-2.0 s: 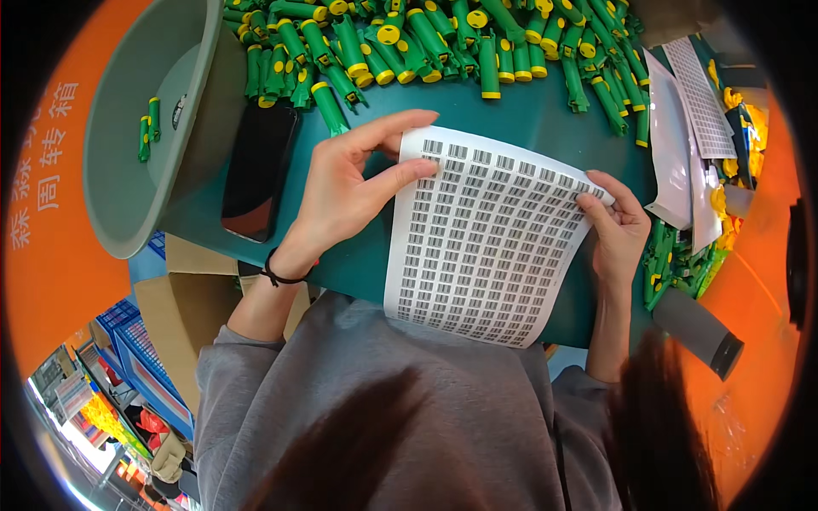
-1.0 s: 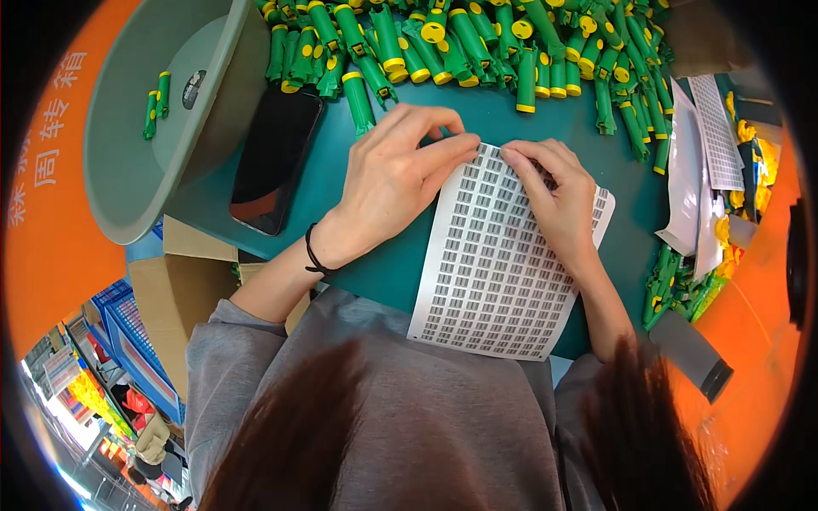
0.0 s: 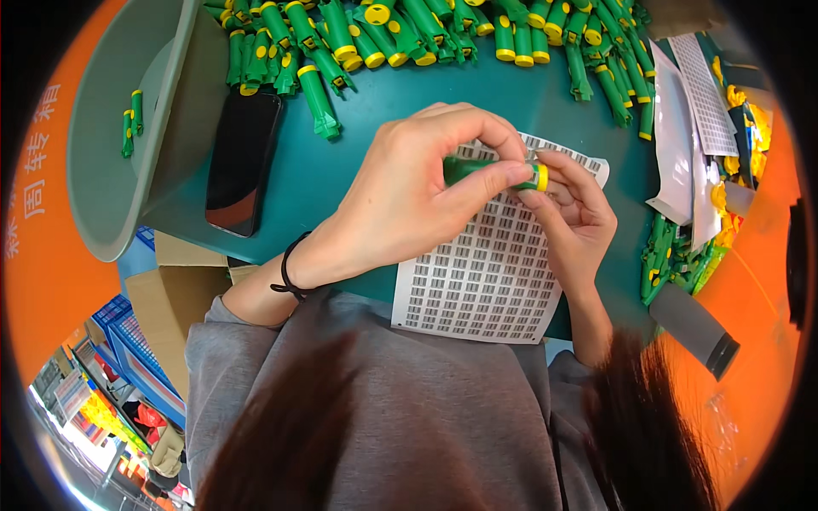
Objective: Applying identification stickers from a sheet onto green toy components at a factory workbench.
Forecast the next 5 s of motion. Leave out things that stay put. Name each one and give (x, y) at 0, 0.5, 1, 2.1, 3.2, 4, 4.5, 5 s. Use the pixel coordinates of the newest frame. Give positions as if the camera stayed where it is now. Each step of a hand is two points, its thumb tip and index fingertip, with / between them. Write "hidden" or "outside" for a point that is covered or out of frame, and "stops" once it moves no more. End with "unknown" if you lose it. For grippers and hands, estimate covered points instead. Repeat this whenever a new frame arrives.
green toy tube with yellow cap: (492, 172) (504, 193) (508, 171) (509, 179) (506, 182) (134, 97) stops
small barcode sticker: (530, 164) (545, 154) (517, 114) (549, 189) (542, 194) hidden hidden hidden
left hand: (508, 174)/(507, 160) (525, 148)/(526, 140) (500, 194)/(494, 102) (529, 189)/(531, 177) (527, 186)/(523, 174) (273, 58)/(274, 27) (452, 147)/(461, 125) (457, 147)/(452, 134)
right hand: (527, 194)/(535, 150) (474, 205)/(502, 141) (536, 200)/(544, 156) (531, 211)/(546, 164) (530, 216)/(546, 171) (514, 145)/(516, 131) (511, 146)/(511, 137) (515, 79)/(533, 65)

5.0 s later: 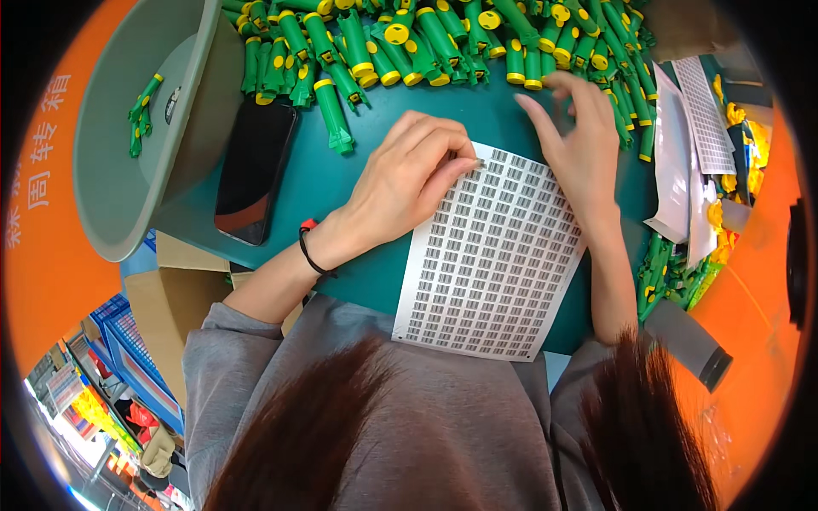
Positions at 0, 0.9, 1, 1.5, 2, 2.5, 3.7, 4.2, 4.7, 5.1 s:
green toy tube with yellow cap: (515, 61) (507, 163) (506, 163) (502, 178) (501, 180) (495, 179) (518, 267) (167, 62) stops
small barcode sticker: (478, 164) (524, 133) (534, 166) (537, 182) (535, 184) (531, 185) hidden (158, 72) hidden hidden
left hand: (467, 167)/(463, 155) (507, 176)/(509, 110) (511, 172)/(511, 139) (519, 182)/(515, 169) (515, 182)/(511, 170) (518, 188)/(518, 174) (501, 260)/(501, 261) (489, 173)/(500, 145) (469, 168)/(485, 148) (476, 166)/(479, 154)
right hand: (524, 102)/(542, 89) (539, 185)/(550, 148) (536, 190)/(548, 151) (533, 207)/(548, 165) (534, 209)/(548, 165) (528, 211)/(543, 165) (599, 250)/(469, 167) (533, 168)/(530, 163) (526, 167)/(527, 165) (535, 138)/(532, 129)

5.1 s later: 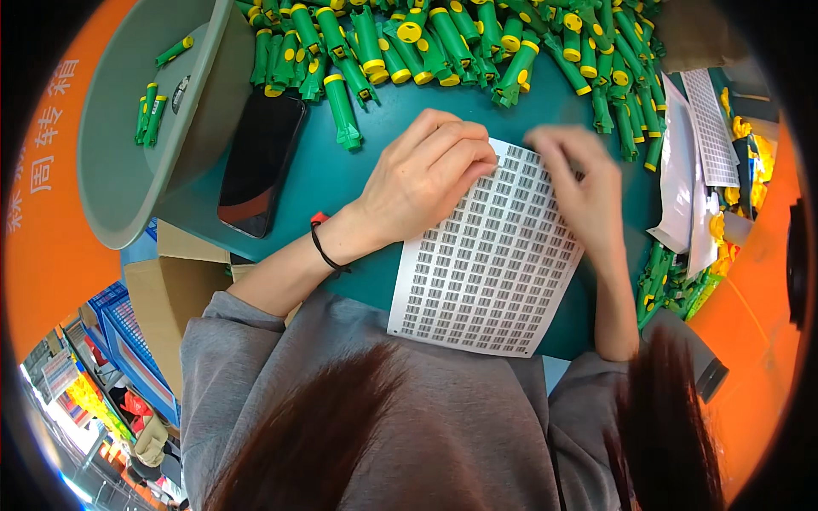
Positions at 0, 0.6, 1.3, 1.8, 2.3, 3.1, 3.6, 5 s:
green toy tube with yellow cap: (516, 70) (518, 157) (527, 187) (532, 188) (528, 190) (527, 203) (518, 209) (176, 94)
small barcode sticker: (492, 166) (496, 91) (556, 196) (554, 199) (548, 198) (550, 206) (543, 207) hidden
left hand: (480, 167)/(484, 156) (495, 166)/(475, 81) (533, 194)/(535, 180) (537, 191)/(537, 178) (534, 191)/(531, 178) (547, 192)/(543, 196) (535, 180)/(534, 198) (497, 171)/(504, 159)
right hand: (540, 141)/(537, 132) (542, 172)/(549, 143) (539, 214)/(560, 173) (540, 216)/(560, 180) (538, 216)/(555, 178) (536, 227)/(567, 165) (534, 231)/(564, 176) (534, 169)/(529, 160)

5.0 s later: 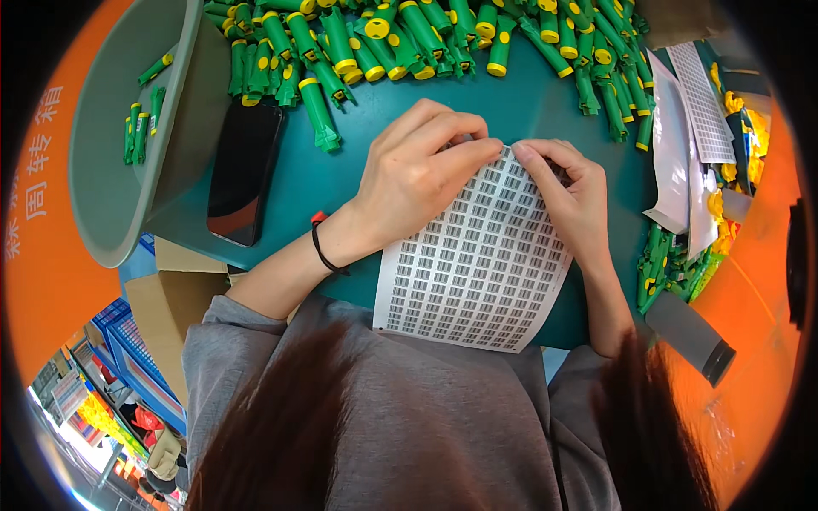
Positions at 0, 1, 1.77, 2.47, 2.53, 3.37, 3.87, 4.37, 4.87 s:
green toy tube with yellow cap: (547, 51) (532, 96) (495, 162) (493, 168) (491, 168) (148, 119) (148, 119) (148, 119) hidden
green toy tube with yellow cap: (501, 47) (501, 47) (501, 47) (501, 47) (501, 47) (501, 47) (494, 67) (531, 154) (538, 177)
small barcode sticker: (502, 152) (521, 140) (528, 169) (519, 168) hidden hidden hidden hidden hidden
small barcode sticker: hidden hidden hidden hidden hidden (504, 155) (493, 157) (524, 159) (532, 181)
left hand: (481, 161)/(487, 148) (491, 139)/(489, 126) (497, 162)/(488, 148) (519, 172)/(505, 170) (524, 172)/(506, 182) (477, 166)/(493, 146) (478, 157)/(484, 145) (500, 156)/(499, 128) (517, 176)/(517, 161)
right hand: (521, 156)/(515, 148) (573, 123)/(580, 94) (530, 190)/(538, 143) (530, 194)/(536, 146) (526, 194)/(532, 144) (529, 156)/(525, 156) (529, 95)/(498, 61) (546, 173)/(550, 126) (537, 195)/(543, 140)

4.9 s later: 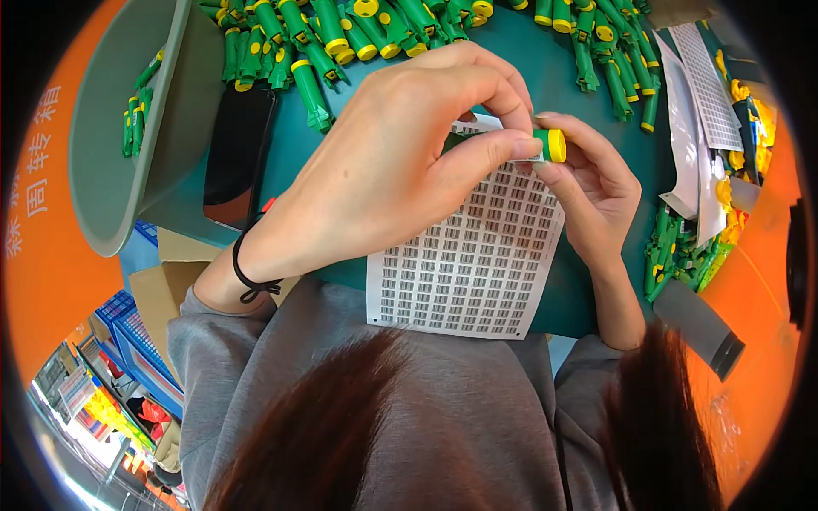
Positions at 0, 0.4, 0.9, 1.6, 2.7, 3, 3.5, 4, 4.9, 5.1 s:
green toy tube with yellow cap: (534, 143) (530, 148) (515, 155) (126, 93) (130, 159) (130, 159) (130, 159) hidden hidden hidden
green toy tube with yellow cap: (584, 65) (584, 65) (584, 65) (584, 65) (595, 75) (525, 108) (517, 137) (505, 143) (506, 157) (507, 174)
small barcode sticker: (530, 152) (529, 154) (358, 99) (120, 106) hidden hidden hidden hidden hidden hidden
small barcode sticker: hidden hidden hidden hidden (513, 141) (515, 32) (518, 125) (543, 151) (528, 159) (535, 182)
left hand: (514, 147)/(513, 131) (515, 145)/(509, 130) (541, 146)/(533, 169) (158, 106)/(164, 76) (501, 147)/(504, 125) (520, 137)/(496, 37) (480, 121)/(479, 97) (524, 149)/(523, 137) (533, 144)/(515, 168) (542, 165)/(524, 189)
right hand: (537, 171)/(542, 113) (535, 172)/(538, 117) (553, 177)/(542, 117) (605, 111)/(557, 68) (611, 69)/(593, 49) (554, 124)/(541, 87) (540, 162)/(548, 117) (533, 180)/(551, 124) (534, 181)/(545, 131) (601, 164)/(535, 93)

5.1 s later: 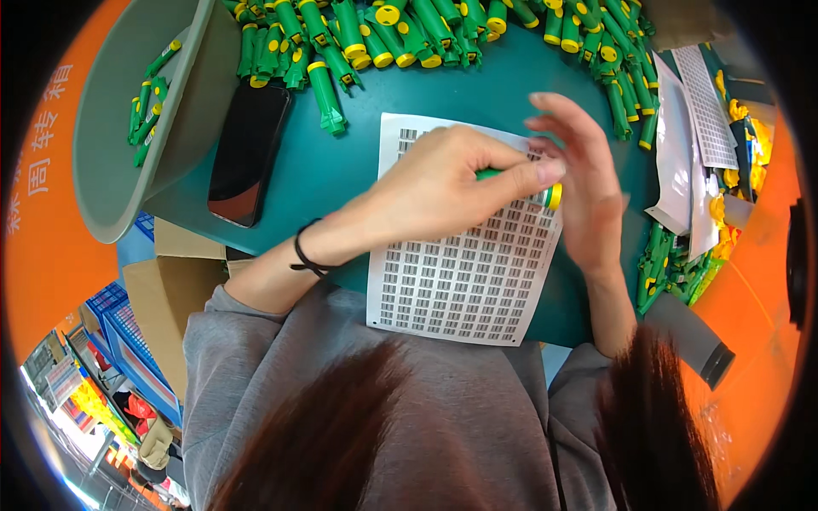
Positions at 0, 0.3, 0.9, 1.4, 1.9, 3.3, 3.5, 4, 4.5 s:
green toy tube with yellow cap: (514, 187) (157, 68) hidden hidden hidden hidden hidden hidden hidden
green toy tube with yellow cap: (617, 109) (617, 109) (617, 109) (617, 109) (550, 133) (517, 173) (524, 180) (384, 130) hidden
small barcode sticker: hidden hidden (538, 161) (531, 176) (538, 52) (546, 172) (543, 180) hidden hidden
left hand: (547, 180)/(528, 201) (202, 83)/(206, 64) (508, 171)/(525, 154) (521, 167)/(524, 157) (539, 162)/(523, 60) (540, 169)/(535, 151) (544, 168)/(526, 194) (316, 129)/(344, 133) (544, 166)/(560, 146)
right hand: (603, 180)/(545, 111) (594, 141)/(578, 104) (550, 164)/(541, 162) (603, 118)/(607, 116) (568, 145)/(559, 101) (539, 206)/(557, 152) (537, 202)/(556, 156) (623, 171)/(567, 118) (569, 170)/(565, 160)

